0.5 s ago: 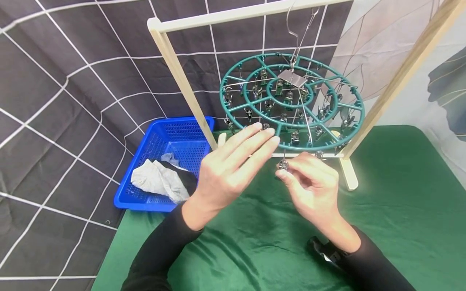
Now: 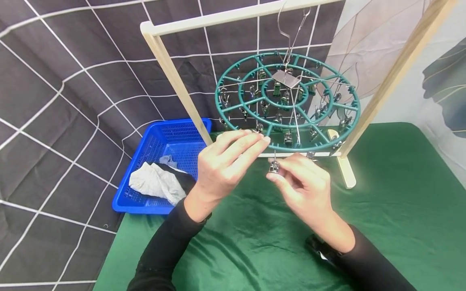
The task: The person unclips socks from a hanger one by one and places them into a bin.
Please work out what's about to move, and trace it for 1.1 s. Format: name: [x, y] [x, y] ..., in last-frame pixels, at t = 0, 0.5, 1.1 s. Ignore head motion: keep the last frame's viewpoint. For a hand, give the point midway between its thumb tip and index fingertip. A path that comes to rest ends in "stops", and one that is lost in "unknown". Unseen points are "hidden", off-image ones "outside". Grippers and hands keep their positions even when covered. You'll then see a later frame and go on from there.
left hand: [266, 138] [254, 132] [247, 130]
right hand: [272, 169] [281, 180] [335, 138]

